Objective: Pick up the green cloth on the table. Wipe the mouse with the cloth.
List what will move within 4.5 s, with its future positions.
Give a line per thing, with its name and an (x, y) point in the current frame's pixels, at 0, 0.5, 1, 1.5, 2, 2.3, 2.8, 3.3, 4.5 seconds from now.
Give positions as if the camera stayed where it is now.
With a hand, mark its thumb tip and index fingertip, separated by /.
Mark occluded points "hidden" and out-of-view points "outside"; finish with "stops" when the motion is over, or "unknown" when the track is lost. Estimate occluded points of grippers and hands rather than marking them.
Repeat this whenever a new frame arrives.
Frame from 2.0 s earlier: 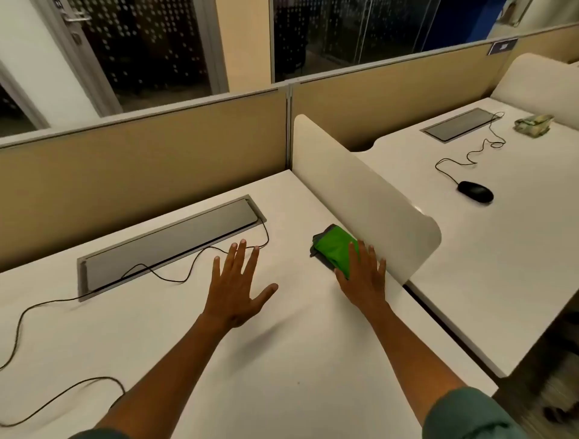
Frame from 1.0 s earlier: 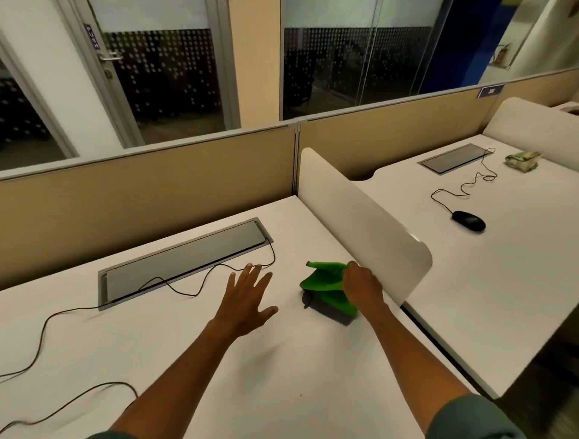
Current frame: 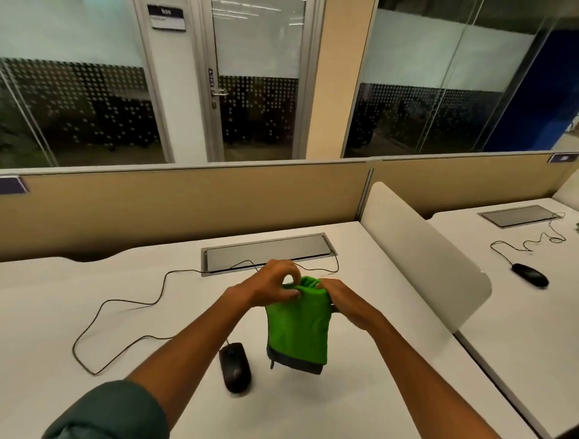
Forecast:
green cloth with grey trim: (299, 326) (278, 337) (300, 328) (288, 302) (264, 364) (262, 366) (263, 369) (278, 367) (262, 370)
left hand: (300, 292)/(297, 286) (283, 296)/(278, 295) (263, 320)/(247, 280) (241, 397)/(214, 343) (240, 389)/(219, 342) (235, 383)/(222, 342) (242, 393)/(221, 343) stops
right hand: (320, 281)/(308, 292) (284, 311)/(282, 296) (306, 296)/(300, 306) (288, 314)/(280, 293) (227, 385)/(228, 352) (215, 385)/(217, 359) (233, 394)/(228, 374) (254, 389)/(249, 367) (235, 405)/(233, 385)

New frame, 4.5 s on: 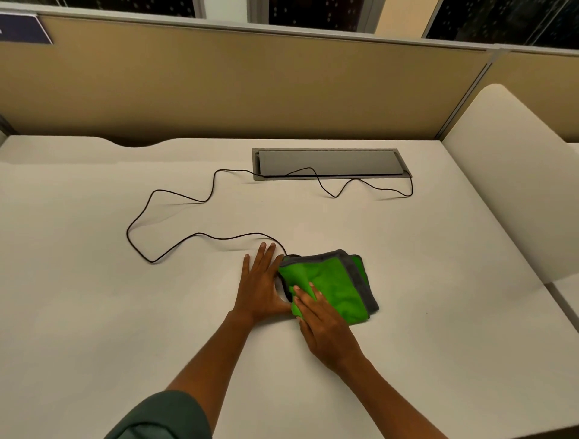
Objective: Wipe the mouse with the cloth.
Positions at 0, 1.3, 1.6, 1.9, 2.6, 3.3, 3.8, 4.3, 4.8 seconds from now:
green cloth with grey trim: (330, 287) (334, 265) (333, 266) (341, 292) (316, 273) (314, 274) (335, 283) (325, 278) (321, 279)
left hand: (303, 303)/(285, 255) (306, 306)/(283, 250) (306, 306)/(283, 250) (305, 306)/(282, 251) (292, 288)/(282, 250) (290, 285)/(284, 250) (303, 305)/(280, 251) (303, 304)/(285, 253) (293, 293)/(285, 252)
right hand: (300, 315)/(296, 296) (300, 263)/(297, 251) (302, 267)/(298, 254) (305, 310)/(303, 289) (282, 282)/(281, 269) (273, 307)/(277, 277) (302, 317)/(300, 289) (293, 292)/(292, 272) (288, 298)/(283, 280)

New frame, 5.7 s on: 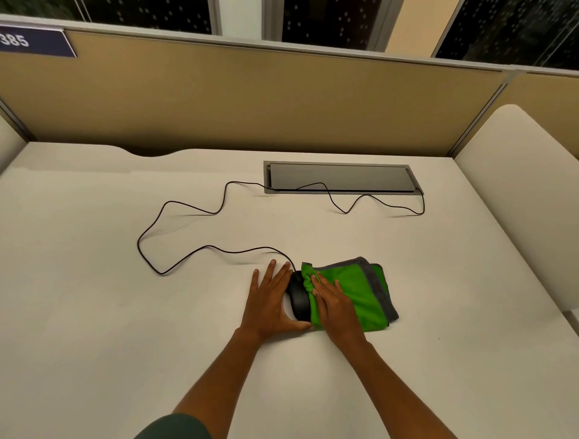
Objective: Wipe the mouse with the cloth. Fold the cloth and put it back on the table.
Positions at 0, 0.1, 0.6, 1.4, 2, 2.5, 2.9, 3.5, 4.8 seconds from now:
green cloth with grey trim: (351, 294) (349, 289) (354, 304) (343, 309) (353, 308) (375, 295) (385, 293) (381, 299) (410, 299)
left hand: (313, 323)/(291, 267) (314, 324)/(292, 266) (313, 323)/(291, 266) (308, 318)/(290, 266) (312, 327)/(291, 266) (312, 324)/(292, 266) (315, 325)/(286, 261) (349, 305)/(360, 277) (395, 277)/(381, 270)
right hand: (317, 297)/(313, 281) (315, 285)/(310, 271) (321, 305)/(318, 287) (307, 328)/(298, 317) (315, 330)/(308, 321) (342, 322)/(338, 311) (355, 325)/(348, 309) (402, 338)/(396, 315) (438, 289)/(428, 295)

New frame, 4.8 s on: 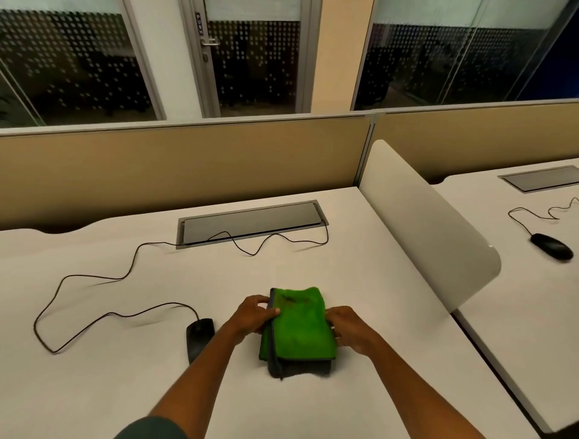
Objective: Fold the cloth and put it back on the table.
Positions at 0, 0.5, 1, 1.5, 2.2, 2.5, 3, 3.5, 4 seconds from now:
green cloth with grey trim: (299, 330) (299, 337) (303, 347) (301, 348) (301, 348) (299, 351) (302, 354) (332, 304) (380, 272)
left hand: (279, 312)/(274, 306) (273, 328)/(276, 316) (260, 337)/(279, 330) (299, 331)/(291, 303) (295, 343)/(289, 317) (284, 332)/(279, 303) (278, 306)/(269, 278) (304, 281)/(294, 257) (329, 260)/(318, 236)
right hand: (324, 316)/(317, 323) (322, 323)/(318, 311) (345, 332)/(329, 335) (305, 330)/(312, 304) (306, 340)/(314, 315) (308, 332)/(311, 310) (309, 337)/(307, 323) (344, 293)/(344, 284) (397, 269)/(401, 266)

